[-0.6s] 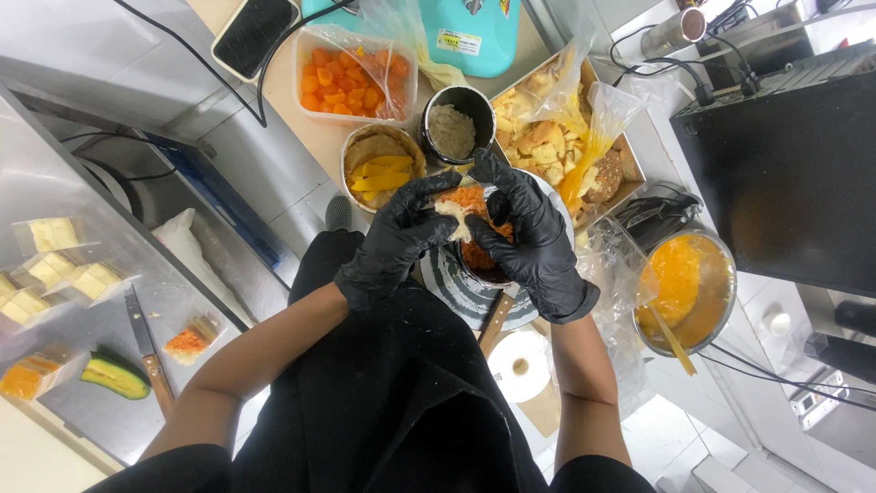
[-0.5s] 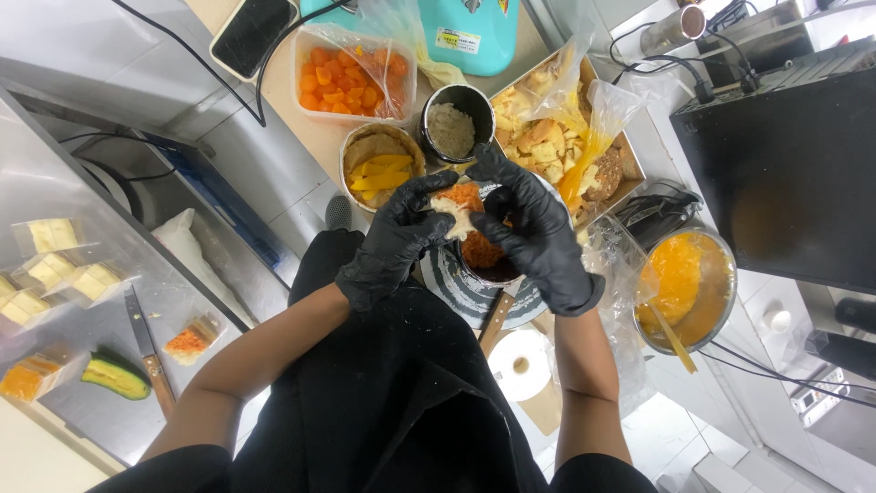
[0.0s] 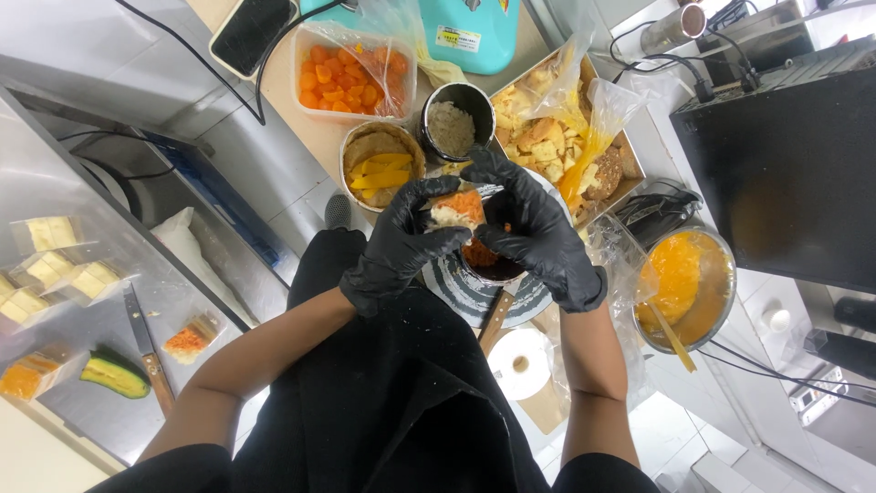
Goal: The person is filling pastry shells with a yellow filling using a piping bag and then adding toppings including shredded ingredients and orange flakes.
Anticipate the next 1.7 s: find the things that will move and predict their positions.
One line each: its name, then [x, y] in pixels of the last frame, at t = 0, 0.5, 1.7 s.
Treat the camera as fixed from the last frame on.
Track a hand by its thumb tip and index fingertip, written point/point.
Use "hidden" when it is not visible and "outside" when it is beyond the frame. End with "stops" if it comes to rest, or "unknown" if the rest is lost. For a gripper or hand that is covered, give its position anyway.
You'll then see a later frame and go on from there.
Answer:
left hand: [461, 234]/[454, 190] [457, 230]/[455, 195] [432, 238]/[439, 200]

